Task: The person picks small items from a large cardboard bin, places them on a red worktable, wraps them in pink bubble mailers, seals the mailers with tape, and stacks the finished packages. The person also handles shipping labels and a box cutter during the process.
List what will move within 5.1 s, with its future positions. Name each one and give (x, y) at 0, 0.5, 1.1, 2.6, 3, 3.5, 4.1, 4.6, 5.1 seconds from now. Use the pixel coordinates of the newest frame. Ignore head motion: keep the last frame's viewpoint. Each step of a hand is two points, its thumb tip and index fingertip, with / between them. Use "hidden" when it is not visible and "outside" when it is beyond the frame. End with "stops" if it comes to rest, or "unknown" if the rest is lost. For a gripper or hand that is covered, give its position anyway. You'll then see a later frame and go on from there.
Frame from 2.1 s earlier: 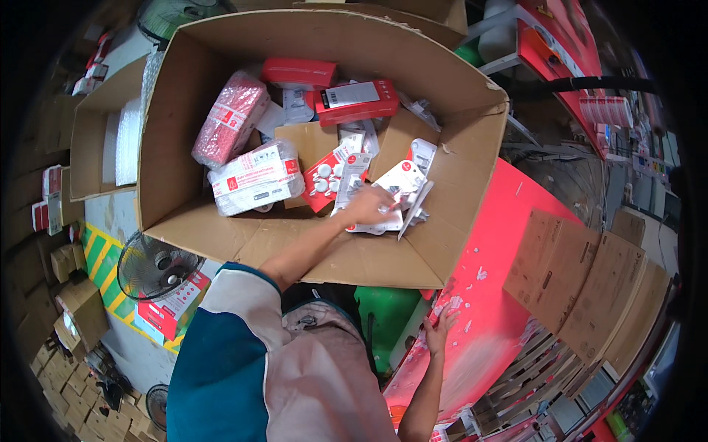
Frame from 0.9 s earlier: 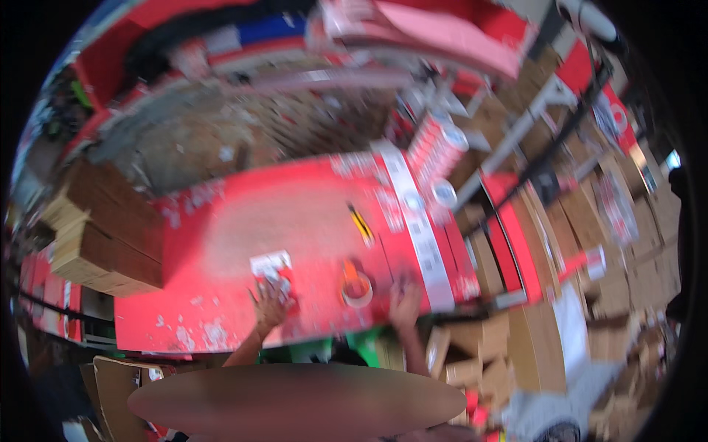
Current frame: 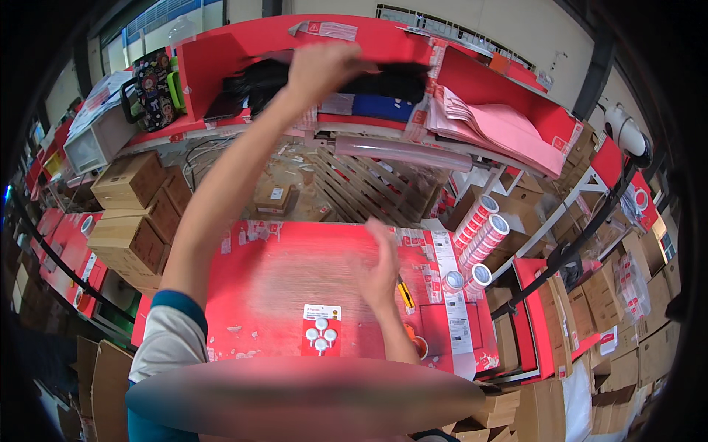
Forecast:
black plastic mailer: (354, 66) (291, 338) (284, 293) (295, 311) (288, 316) (287, 319) (286, 317) (304, 311) (334, 317)
left hand: (362, 84)/(350, 76) (300, 343)/(293, 338) (288, 335)/(292, 322) (272, 338)/(270, 343) (263, 343)/(266, 347) (253, 343)/(259, 327) (258, 327)/(247, 327) (301, 344)/(293, 324) (357, 336)/(357, 323)
right hand: (350, 254)/(375, 226) (315, 311)/(314, 303) (328, 357)/(340, 343) (317, 357)/(328, 343) (276, 364)/(273, 360) (347, 355)/(333, 341) (312, 324)/(321, 325) (314, 317)/(318, 315) (377, 370)/(376, 365)

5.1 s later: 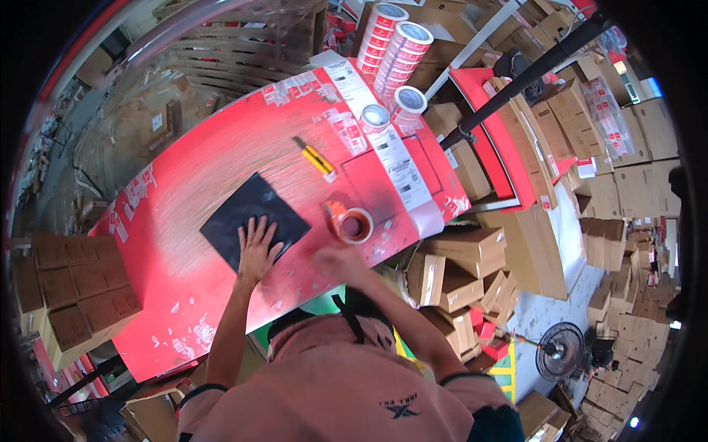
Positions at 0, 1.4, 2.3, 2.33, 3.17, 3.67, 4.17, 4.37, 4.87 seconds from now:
black plastic mailer: (254, 224) (252, 228) (188, 106) stops
orange tape dispenser: (350, 222) (350, 222) (350, 222) (350, 222) (350, 222) (350, 222) (350, 222) (341, 222) (378, 261)
long red product box: hidden hidden (494, 333) (494, 333) (491, 314) (587, 372) (387, 344) (296, 337) (277, 338)
white shipping label: (407, 182) (247, 231) (179, 113) stops
left hand: (282, 241)/(275, 224) (305, 277)/(302, 266) (190, 199)/(181, 193) (197, 213)/(189, 205) (331, 338)/(332, 329) (549, 375)/(587, 324) (328, 318)/(348, 284) (296, 366)/(255, 302) (253, 270)/(247, 267)
right hand: (325, 269)/(321, 263) (256, 258)/(248, 240) (447, 284)/(453, 281) (459, 300)/(465, 298) (484, 316)/(478, 321) (598, 384)/(599, 380) (440, 276)/(431, 280) (361, 228)/(337, 241) (405, 295)/(391, 276)

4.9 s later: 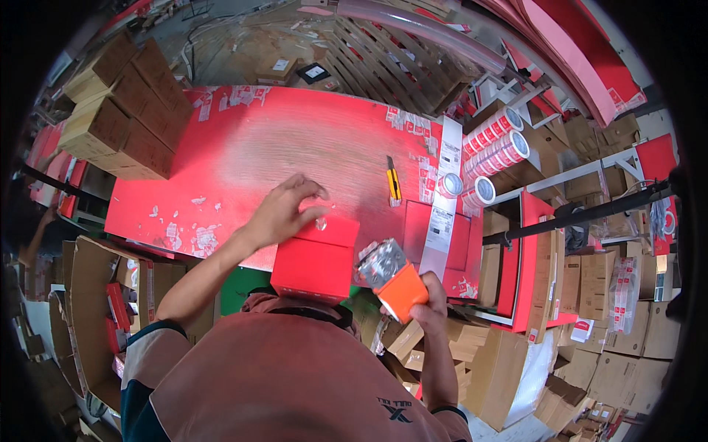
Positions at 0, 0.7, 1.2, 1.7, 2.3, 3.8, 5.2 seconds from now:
orange tape dispenser: (394, 282) (383, 281) (373, 292) (391, 339) (331, 262) (311, 265) (368, 250)
long red product box: (315, 257) (312, 272) (320, 253) (308, 290) (271, 275) (245, 272) (261, 261)
left hand: (330, 204)/(320, 200) (277, 273)/(278, 268) (329, 306)/(344, 282) (297, 294)/(321, 278) (260, 271)/(271, 255) (209, 232)/(217, 240) (258, 238)/(267, 236)
right hand: (412, 306)/(407, 289) (389, 282)/(392, 278) (389, 303)/(403, 298) (399, 338)/(393, 336) (328, 272)/(330, 271) (312, 267)/(323, 270) (311, 290)/(338, 256)

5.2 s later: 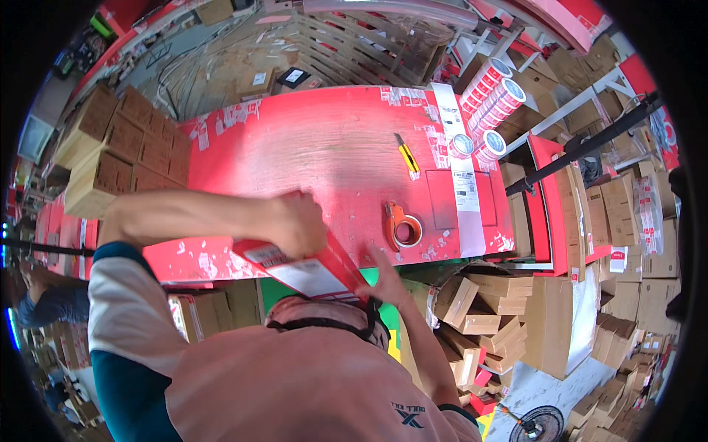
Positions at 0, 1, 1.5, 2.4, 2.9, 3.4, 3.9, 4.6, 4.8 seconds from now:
long red product box: (304, 263) (321, 166) (321, 166) (294, 178) (297, 176) (259, 67) (207, 94) stops
white shipping label: (466, 188) (466, 188) (468, 212) (292, 181) (304, 196) (256, 64) hidden hidden hidden
left hand: (297, 240)/(305, 237) (452, 241)/(445, 236) (457, 253)/(459, 246) (316, 258)/(290, 251) (318, 255)/(303, 245) (286, 85)/(284, 82) (316, 196)/(316, 180) (196, 353)/(186, 347) (202, 367)/(201, 366)
right hand: (358, 280)/(375, 240) (460, 254)/(464, 248) (469, 238)/(469, 236) (288, 222)/(287, 200) (321, 234)/(326, 224) (295, 151)/(303, 112) (451, 263)/(464, 253) (408, 193)/(412, 189) (256, 242)/(254, 237)

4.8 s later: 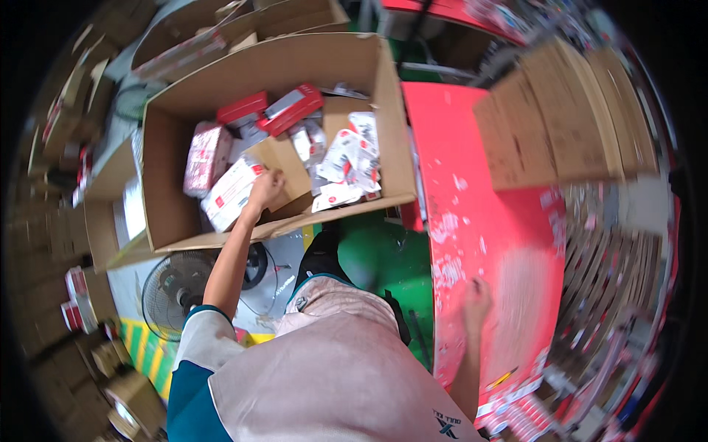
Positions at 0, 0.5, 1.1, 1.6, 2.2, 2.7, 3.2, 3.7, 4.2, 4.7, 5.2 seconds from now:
orange tape dispenser: (460, 390) (460, 390) (460, 390) (460, 390) (460, 390) (460, 390) (455, 389) (463, 408) stops
pink item in clear packet: hidden hidden (315, 143) (343, 138) (501, 264) (490, 304) (491, 361) stops
blue zigzag cloth packet: hidden hidden hidden (253, 169) (226, 137) (478, 260) (502, 350) stops
pink plastic mailer: hidden hidden hidden hidden hidden hidden hidden outside hidden (510, 327) (471, 286)
pink plastic mailer: hidden hidden hidden hidden hidden hidden hidden hidden hidden (536, 348) (557, 342)
clear packet with red contents: hidden (321, 157) (313, 169) (307, 181) hidden hidden hidden hidden hidden hidden hidden
white bubble-wrapped package: (233, 193) (236, 195) (248, 207) (248, 207) (248, 207) hidden hidden hidden hidden hidden hidden
left hand: (285, 183)/(283, 177) (264, 159)/(257, 154) (253, 179)/(251, 184) (265, 180)/(255, 184) (214, 142)/(206, 134) (472, 245)/(490, 226) (499, 343)/(524, 337) (615, 439)/(621, 433) unknown
right hand: (469, 293)/(472, 286) (316, 138)/(316, 135) (319, 164)/(314, 155) (346, 156)/(357, 151) (487, 310)/(499, 311) (458, 313)/(475, 310) (442, 379)/(456, 385) (464, 404)/(469, 410) outside (515, 351)/(522, 339) (546, 359)/(552, 357)

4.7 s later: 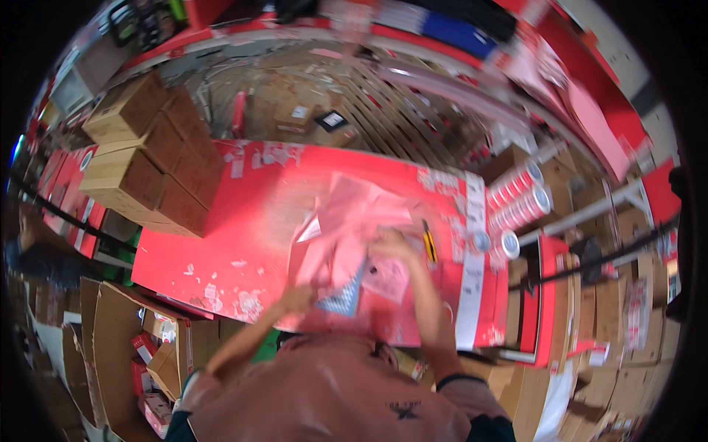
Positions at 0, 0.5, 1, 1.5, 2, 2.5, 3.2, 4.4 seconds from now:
pink item in clear packet: (387, 276) (387, 276) (387, 276) (387, 276) (387, 276) (387, 276) (387, 276) (316, 284)
blue zigzag cloth packet: (343, 292) (343, 292) (343, 292) (343, 292) (376, 243) (333, 317) (308, 306) (311, 310)
pink plastic mailer: (335, 245) (295, 273) (293, 239) (267, 228) (271, 227) (274, 230) (285, 224) (292, 220)
pink plastic mailer: (382, 207) (365, 183) (606, 69) hidden hidden hidden hidden hidden
left hand: (315, 296)/(324, 286) (261, 315)/(267, 305) (288, 281)/(290, 274) (287, 286)/(279, 260) (283, 283)/(283, 265) (282, 282)/(282, 275) (302, 267)/(300, 262) (275, 256)/(270, 257)
right hand: (358, 248)/(357, 230) (387, 200)/(385, 190) (585, 72)/(584, 60) (429, 192)/(445, 176) (378, 278)/(382, 262) (342, 340)/(345, 322) (323, 318)/(322, 297) (337, 282)/(345, 273)

